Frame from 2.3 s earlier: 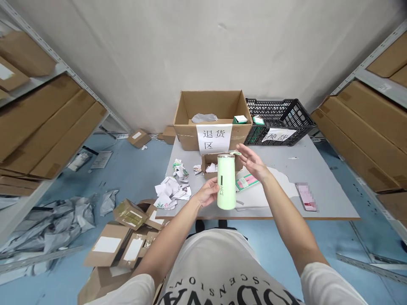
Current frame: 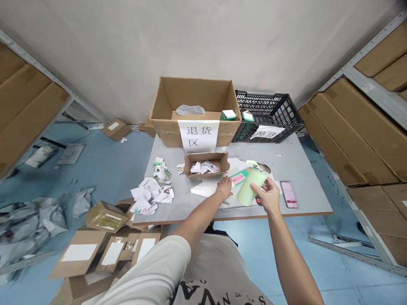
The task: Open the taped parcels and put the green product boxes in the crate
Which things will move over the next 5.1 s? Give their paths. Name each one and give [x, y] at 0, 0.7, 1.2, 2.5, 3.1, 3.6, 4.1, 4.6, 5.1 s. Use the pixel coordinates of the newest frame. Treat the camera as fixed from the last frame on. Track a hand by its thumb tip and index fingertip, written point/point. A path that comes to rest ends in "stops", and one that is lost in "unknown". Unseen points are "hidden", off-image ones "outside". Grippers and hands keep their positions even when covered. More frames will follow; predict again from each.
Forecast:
light green tumbler: [252, 185] [254, 178] [245, 170] [214, 186] [217, 185] [210, 187] [207, 190] [203, 192] [202, 191]
green and white product box: [238, 178] [222, 191] [205, 194] [195, 200] [200, 202] [194, 204] [196, 206] [191, 208] [191, 205]
left hand: [235, 195]/[233, 178] [217, 200]/[216, 185] [205, 204]/[201, 191] [210, 203]/[198, 183] [208, 200]/[205, 184] [208, 200]/[203, 182] stops
right hand: [253, 184]/[258, 175] [255, 182]/[260, 171] [244, 177]/[254, 168] [213, 194]/[220, 177] [217, 194]/[225, 175] [212, 196]/[214, 175] [209, 199]/[206, 181] [210, 198]/[206, 187] [207, 199]/[205, 189]

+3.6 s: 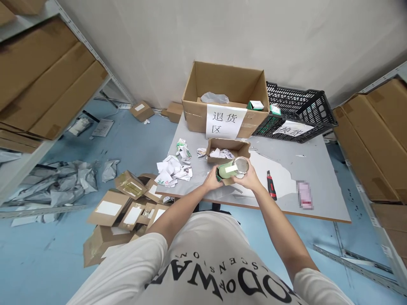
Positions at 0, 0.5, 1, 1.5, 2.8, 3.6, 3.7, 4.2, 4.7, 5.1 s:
light green tumbler: [233, 169] [228, 172] [222, 174] [221, 173] [225, 171] [225, 173] [225, 173] [225, 172] hidden hidden
left hand: [225, 182]/[222, 165] [224, 183]/[223, 168] [223, 183]/[222, 168] [223, 182]/[221, 166] [222, 170]/[216, 164] [218, 172]/[222, 172] [218, 175]/[221, 176] [223, 185]/[216, 166] [220, 183]/[218, 165] [222, 181]/[224, 168]
right hand: [233, 176]/[238, 158] [229, 179]/[229, 163] [229, 180]/[226, 170] [226, 181]/[224, 172] [243, 170]/[252, 163] [241, 170]/[241, 165] [240, 170]/[241, 164] [241, 170]/[240, 164] [221, 186]/[218, 172] [227, 184]/[224, 177]

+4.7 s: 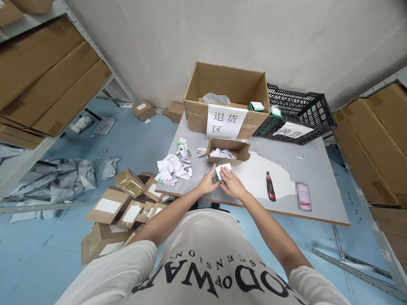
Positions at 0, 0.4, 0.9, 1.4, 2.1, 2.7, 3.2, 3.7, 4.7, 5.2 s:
green and white product box: [222, 174] [223, 174] [221, 174] [221, 174] [225, 172] [241, 172] [235, 179] [240, 179] [241, 174] [262, 159]
left hand: [220, 183]/[217, 165] [221, 181]/[223, 168] [221, 176]/[222, 166] [222, 184]/[218, 162] [224, 184]/[218, 159] [232, 190]/[226, 163] [227, 195]/[219, 180] unknown
right hand: [221, 186]/[218, 172] [227, 183]/[223, 177] [224, 176]/[220, 172] [228, 181]/[221, 174] [229, 181]/[225, 172] [249, 179]/[244, 169] [242, 186]/[238, 177] [250, 186]/[249, 176] [253, 178]/[255, 171] [275, 164]/[277, 151]

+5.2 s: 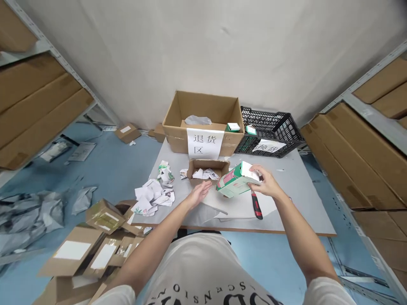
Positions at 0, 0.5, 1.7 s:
green and white product box: [238, 180] [285, 118] [259, 132]
left hand: [204, 183]/[211, 182] [211, 189]/[205, 172] [212, 189]/[204, 171]
right hand: [251, 183]/[251, 171] [291, 119]/[301, 112] [255, 133]/[260, 133]

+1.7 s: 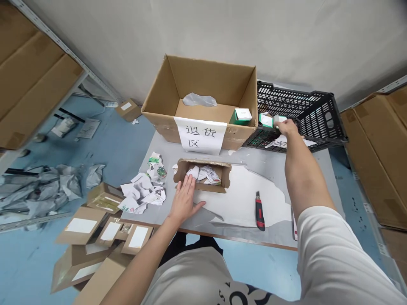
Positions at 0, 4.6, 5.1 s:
taped cardboard parcel: [105, 284] outside outside
right hand: [274, 125]/[281, 126] [98, 266]/[104, 267] [101, 264]/[106, 265]

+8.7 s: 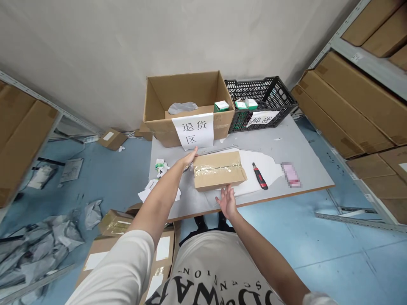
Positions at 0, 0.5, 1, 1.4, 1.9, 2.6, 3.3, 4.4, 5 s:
taped cardboard parcel: [219, 169] [217, 164] [215, 166] [214, 166] [215, 166] [218, 164] [215, 168] [216, 167] [217, 181]
right hand: [234, 188]/[228, 181] [238, 160]/[227, 160] [232, 158]/[221, 162] [237, 164]/[228, 163] [238, 195]/[231, 189] unknown

